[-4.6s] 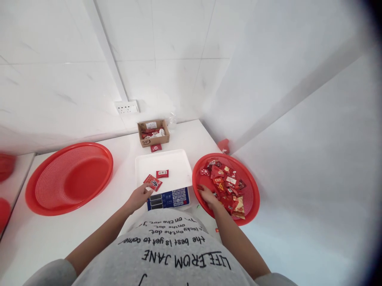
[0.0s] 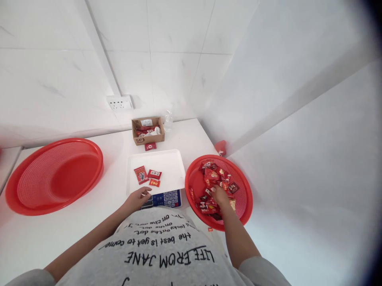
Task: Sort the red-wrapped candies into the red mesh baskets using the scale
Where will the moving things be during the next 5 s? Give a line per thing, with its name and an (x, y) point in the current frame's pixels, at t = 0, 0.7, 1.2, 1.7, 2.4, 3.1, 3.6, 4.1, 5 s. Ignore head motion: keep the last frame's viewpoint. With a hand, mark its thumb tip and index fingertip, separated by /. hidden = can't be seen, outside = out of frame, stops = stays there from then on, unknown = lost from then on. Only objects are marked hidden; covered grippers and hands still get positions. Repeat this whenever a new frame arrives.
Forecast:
square red candy packet with black and white print: (141, 175) (141, 175) (141, 175) (141, 175) (143, 169) (149, 162) (112, 154) (119, 155) (119, 155)
small red candy packet with white label: (155, 174) (155, 174) (155, 174) (155, 174) (159, 174) (154, 163) (100, 149) (96, 151) (96, 151)
small orange-red candy packet: (155, 183) (155, 183) (155, 183) (155, 183) (157, 180) (153, 167) (129, 161) (104, 156) (104, 156)
small red candy packet with white patch: hidden (199, 179) (141, 185) (132, 181) hidden hidden hidden (113, 161) (113, 161)
left hand: (152, 195)/(151, 191) (151, 198)/(152, 194) (146, 201)/(147, 202) (145, 192)/(147, 181) (158, 184)/(161, 172) (153, 166)/(154, 161) (110, 149)/(100, 146) (137, 174)/(135, 165) (150, 181)/(149, 179)
right hand: (212, 190)/(212, 184) (199, 177)/(199, 177) (157, 185)/(159, 179) unknown

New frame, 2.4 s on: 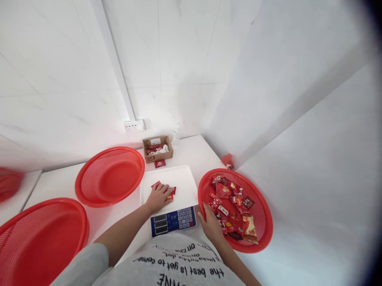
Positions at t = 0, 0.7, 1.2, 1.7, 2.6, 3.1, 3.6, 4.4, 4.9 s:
square red candy packet with black and white print: (156, 186) (161, 179) (126, 172) (133, 173) stops
small red candy packet with white label: (171, 190) (165, 180) (116, 168) (111, 170) stops
small orange-red candy packet: (170, 197) (165, 183) (142, 179) (118, 174) stops
left hand: (172, 200)/(174, 188) (166, 182)/(167, 177) (128, 167)/(118, 165) (153, 190)/(150, 182) (166, 197)/(165, 195) (173, 195)/(171, 195) (175, 196)/(173, 196) (174, 199)/(173, 198) (175, 201)/(174, 200)

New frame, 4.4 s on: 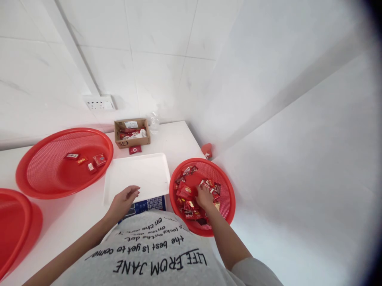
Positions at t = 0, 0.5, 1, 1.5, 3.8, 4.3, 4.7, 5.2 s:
left hand: (139, 191)/(139, 189) (140, 193)/(141, 191) (139, 196)/(140, 193) (142, 201)/(144, 197) (133, 201)/(134, 203) (134, 201)/(134, 202) (134, 201)/(134, 202) (145, 205)/(149, 199)
right hand: (196, 196)/(195, 186) (202, 188)/(204, 178) (199, 183)/(205, 175) (186, 183)/(187, 175) unknown

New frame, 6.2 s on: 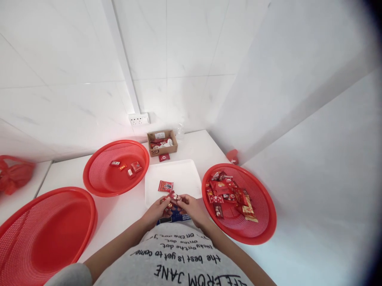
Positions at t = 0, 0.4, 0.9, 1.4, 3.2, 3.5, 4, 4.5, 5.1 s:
square red candy packet with black and white print: (166, 187) (166, 187) (166, 187) (167, 178) stops
dark red candy packet with white picture: (176, 198) (181, 190) (184, 185) (184, 185) (184, 185) (184, 185) (184, 185) (185, 182) (175, 190)
red candy packet with floral pattern: (168, 207) (163, 199) (166, 198) hidden (173, 189) (173, 189) (173, 189) hidden hidden
dark red candy packet with white picture: hidden hidden hidden hidden (225, 208) (200, 187) (174, 181) (176, 179) (173, 181)
left hand: (171, 196)/(173, 201) (166, 193)/(164, 195) (164, 196)/(166, 189) (181, 193)/(182, 180) (166, 204)/(166, 193) (168, 205)/(168, 193) (174, 206)/(177, 194) (183, 192)/(184, 180) (172, 194)/(173, 181)
right hand: (177, 200)/(177, 198) (184, 196)/(185, 188) (193, 210)/(192, 205) (198, 212)/(197, 207) (224, 203)/(223, 196) (203, 185)/(202, 178) (207, 206)/(208, 195) (207, 210)/(209, 200) (207, 211)/(209, 200)

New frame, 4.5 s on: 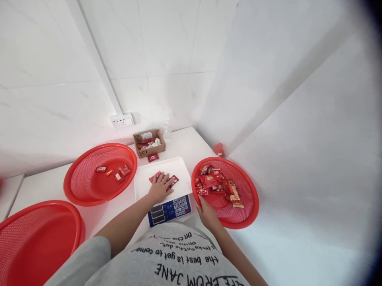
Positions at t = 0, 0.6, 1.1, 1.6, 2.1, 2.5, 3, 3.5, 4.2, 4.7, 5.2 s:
square red candy packet with black and white print: (155, 178) (158, 178) (156, 179) (157, 176) (150, 172) (156, 182) (157, 180) (156, 169) hidden hidden hidden
dark red candy packet with white picture: (173, 180) (164, 189) (163, 190) (163, 190) (163, 190) (163, 190) (163, 185) (160, 184) (161, 183) (153, 196) (150, 196)
red candy packet with floral pattern: hidden hidden (152, 196) (151, 195) (151, 195) (151, 195) (147, 185) (151, 203) (151, 203) (150, 209) (145, 206)
left hand: (173, 190)/(174, 179) (163, 194)/(162, 180) (153, 196)/(154, 184) (156, 183)/(159, 172) (151, 173)/(152, 170) (158, 183)/(158, 178) (168, 189)/(168, 179) (159, 167)/(159, 170) (161, 188)/(160, 183) (152, 199)/(152, 192) (101, 191)/(98, 194)

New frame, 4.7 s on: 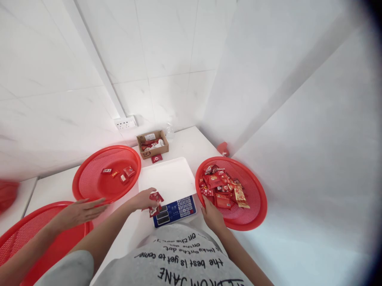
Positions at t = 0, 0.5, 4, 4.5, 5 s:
left hand: (156, 199)/(156, 193) (106, 192)/(104, 194) unknown
right hand: (202, 205)/(203, 195) (203, 205)/(203, 195) (202, 206)/(204, 195) (201, 204)/(203, 194) (206, 191)/(206, 187)

